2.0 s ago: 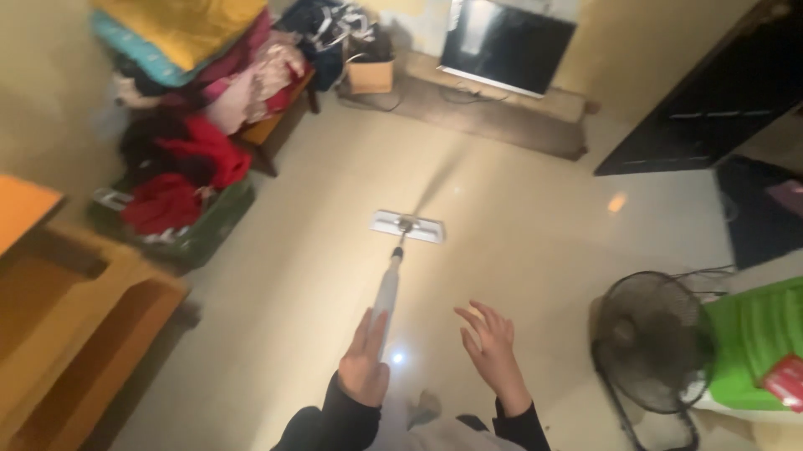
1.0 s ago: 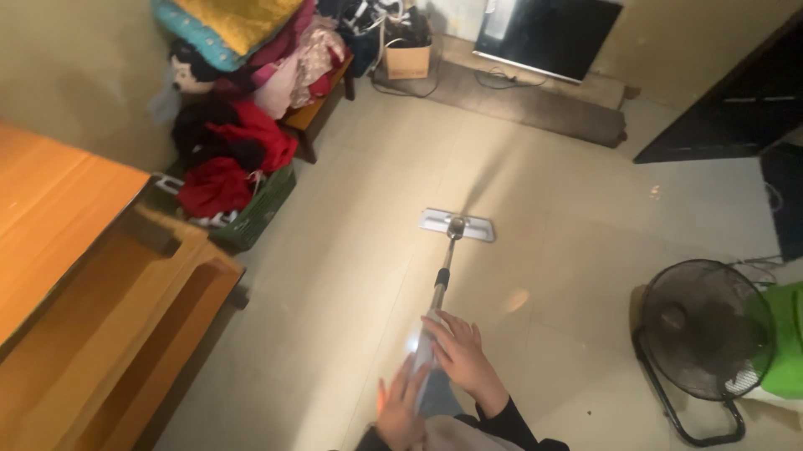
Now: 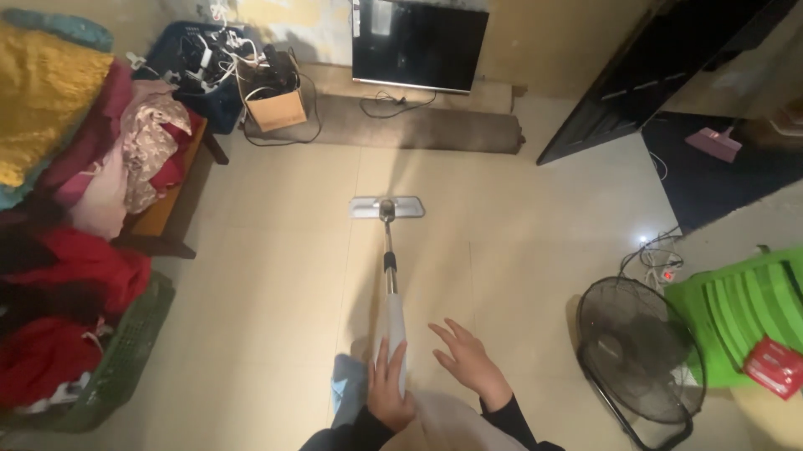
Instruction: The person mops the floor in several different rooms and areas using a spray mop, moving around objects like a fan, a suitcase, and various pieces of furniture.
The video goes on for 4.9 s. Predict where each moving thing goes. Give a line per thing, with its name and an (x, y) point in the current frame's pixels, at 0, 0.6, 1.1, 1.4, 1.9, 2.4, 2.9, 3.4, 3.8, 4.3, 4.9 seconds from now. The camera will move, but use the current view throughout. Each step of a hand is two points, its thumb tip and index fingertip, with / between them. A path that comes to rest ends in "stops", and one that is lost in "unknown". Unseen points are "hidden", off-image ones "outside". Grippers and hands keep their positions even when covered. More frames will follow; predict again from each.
white spray mop with flat gray head: (390, 262) (406, 160) (429, 141) (441, 141) (488, 185) (528, 236) (499, 198) (436, 128) (377, 120) (456, 185) (605, 343)
left hand: (402, 393)/(401, 344) (419, 259)/(420, 217) (466, 238)/(454, 193) (487, 239)/(471, 198) (553, 287)/(534, 239) (630, 321)/(600, 292) (597, 258)/(560, 243) (498, 184)/(473, 158) (421, 179)/(404, 148) (520, 275)/(492, 244) (772, 368)/(736, 375)
right hand: (435, 355)/(432, 325) (438, 223)/(436, 204) (463, 186)/(453, 169) (468, 189)/(447, 171) (487, 238)/(470, 234) (550, 279)/(536, 284) (522, 238)/(504, 235) (508, 169)/(491, 155) (510, 161)/(494, 151) (490, 220)/(466, 196) (595, 390)/(604, 410)

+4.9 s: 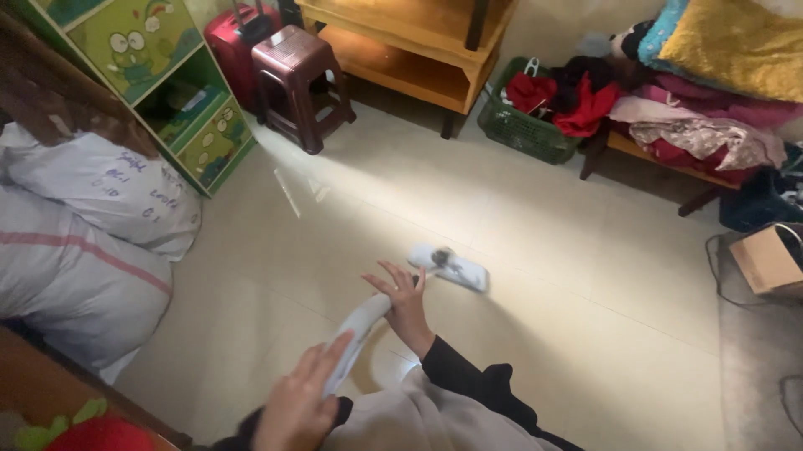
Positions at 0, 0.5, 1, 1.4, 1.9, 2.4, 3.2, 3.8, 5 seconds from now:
white spray mop with flat gray head: (409, 281) (412, 204) (436, 112) (433, 83) (389, 46) (331, 71) (379, 75) (354, 49) (396, 72)
left hand: (326, 397)/(348, 326) (395, 302)/(401, 258) (433, 188)/(442, 148) (426, 154)/(433, 120) (353, 104)/(355, 71) (269, 125)/(250, 100) (362, 158)/(366, 125) (314, 116)/(314, 71) (409, 142)/(402, 108)
right hand: (374, 300)/(364, 275) (436, 264)/(440, 236) (460, 155)/(457, 136) (447, 129)/(444, 113) (412, 97)/(410, 81) (402, 109)/(399, 97) (416, 100)/(417, 79) (405, 103)/(402, 83) (432, 133)/(439, 110)

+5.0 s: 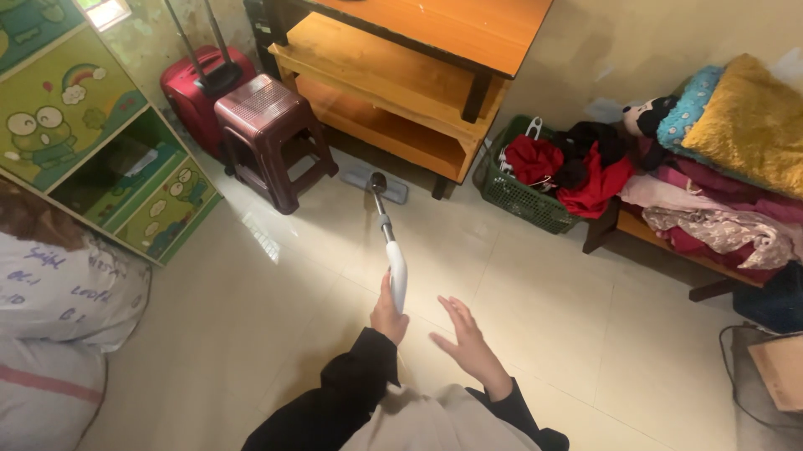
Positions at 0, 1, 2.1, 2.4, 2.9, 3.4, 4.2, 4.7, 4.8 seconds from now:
white spray mop with flat gray head: (384, 222) (379, 234) (412, 280) (399, 256) (362, 208) stops
left hand: (400, 317)/(391, 272) (403, 312)/(410, 295) (417, 343)/(426, 324) (415, 346)/(426, 330) (375, 320)/(371, 304) (424, 354)/(419, 340) (453, 331)/(439, 327) (431, 271)/(413, 275) (417, 245)/(400, 252)
right hand: (433, 337)/(442, 298) (404, 340)/(405, 282) (502, 403)/(463, 349) (466, 359)/(453, 307) (382, 288)/(382, 251) (450, 344)/(433, 311) (396, 279)/(393, 241) (378, 273)/(382, 234) (375, 264)/(381, 226)

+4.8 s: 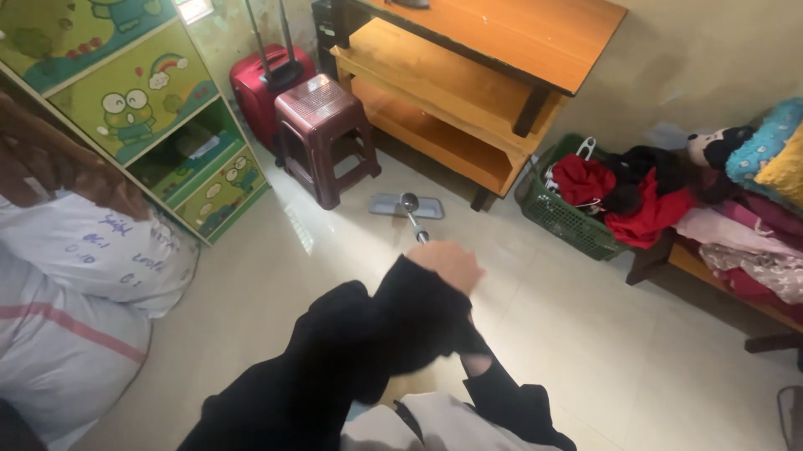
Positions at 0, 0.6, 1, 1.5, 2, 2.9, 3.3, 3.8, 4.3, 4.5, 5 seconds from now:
white spray mop with flat gray head: (422, 234) (419, 216) (407, 219) (411, 291) outside (409, 356) (405, 304) (380, 234) (368, 175) (376, 156) (370, 183)
left hand: (476, 277)/(458, 282) (440, 270)/(425, 248) (404, 276)/(395, 268) (429, 403)/(403, 369) outside (484, 447)/(460, 413) (467, 398)/(441, 365) (424, 311)/(397, 273) (391, 238)/(360, 206) (409, 219)/(377, 189) (430, 245)/(396, 232)
right hand: (423, 289)/(432, 252) (422, 260)/(440, 222) (405, 276)/(417, 249) (408, 344)/(400, 315) outside (494, 401)/(481, 377) (519, 348)/(501, 330) (479, 259)/(463, 246) (455, 205)/(438, 193) (459, 184)/(442, 174) (447, 147)/(431, 142)

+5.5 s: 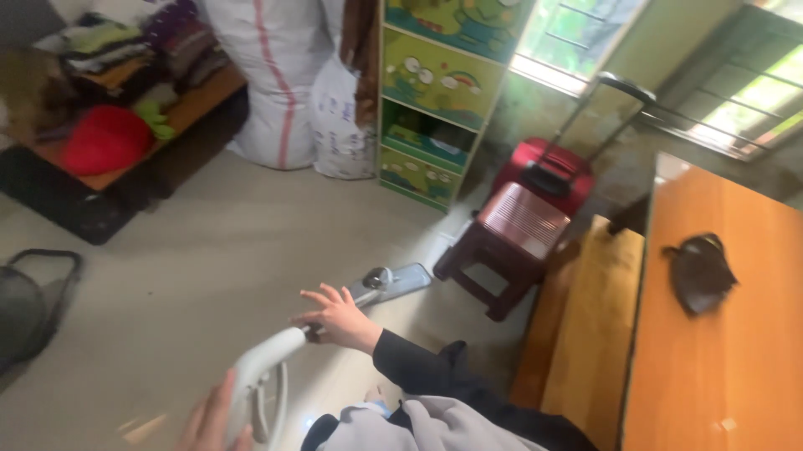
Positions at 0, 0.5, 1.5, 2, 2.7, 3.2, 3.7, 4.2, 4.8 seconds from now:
white spray mop with flat gray head: (320, 327) (332, 281) (298, 312) (284, 299) (282, 276) (275, 274) (225, 250) (144, 194) (212, 276)
left hand: (237, 425)/(221, 377) (333, 403)/(302, 367) (367, 363)/(361, 348) (392, 364)/(352, 338) (375, 329)/(341, 308) (371, 327)/(347, 314) (319, 316)/(284, 291) (141, 211)/(103, 190) (286, 352)/(249, 334)
right hand: (312, 343)/(293, 322) (324, 318)/(303, 311) (360, 332)/(331, 318) (367, 330)/(339, 308) (350, 311)/(322, 292) (346, 307)/(314, 291) (326, 289)/(303, 272) (195, 101)/(172, 99) (342, 277)/(322, 263)

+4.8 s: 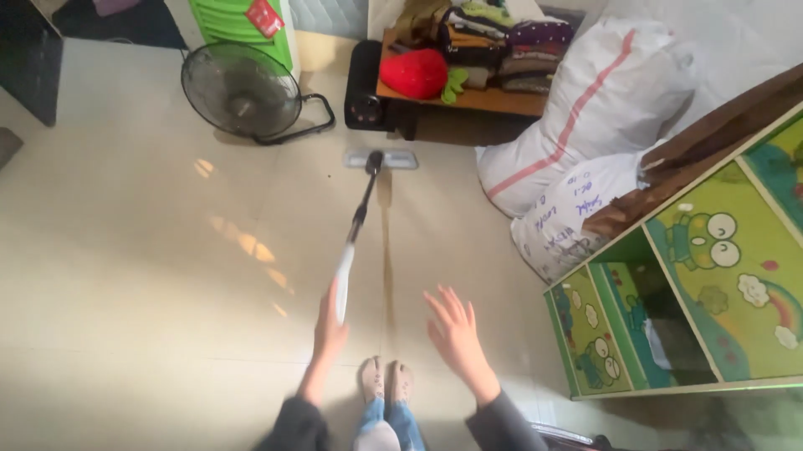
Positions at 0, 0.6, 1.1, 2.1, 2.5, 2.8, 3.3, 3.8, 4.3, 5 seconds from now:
white spray mop with flat gray head: (360, 215) (336, 276) (372, 216) (374, 269) (339, 293) (348, 290) (383, 251) (396, 232) (411, 270) (421, 278)
left hand: (339, 319)/(334, 278) outside/(265, 391) (347, 322)/(355, 280) (351, 429)/(364, 370) outside/(240, 396) outside/(261, 394) (376, 390)/(351, 349) (397, 351)/(374, 313) (446, 403)/(414, 347) (426, 415)/(436, 386)
right hand: (429, 323)/(427, 294) (528, 381)/(538, 351) (461, 387)/(468, 355) (442, 359)/(441, 325) (436, 375)/(434, 342) (433, 390)/(430, 358) (431, 390)/(427, 359) (432, 387)/(429, 357) (430, 445)/(440, 368) (462, 435)/(477, 377)

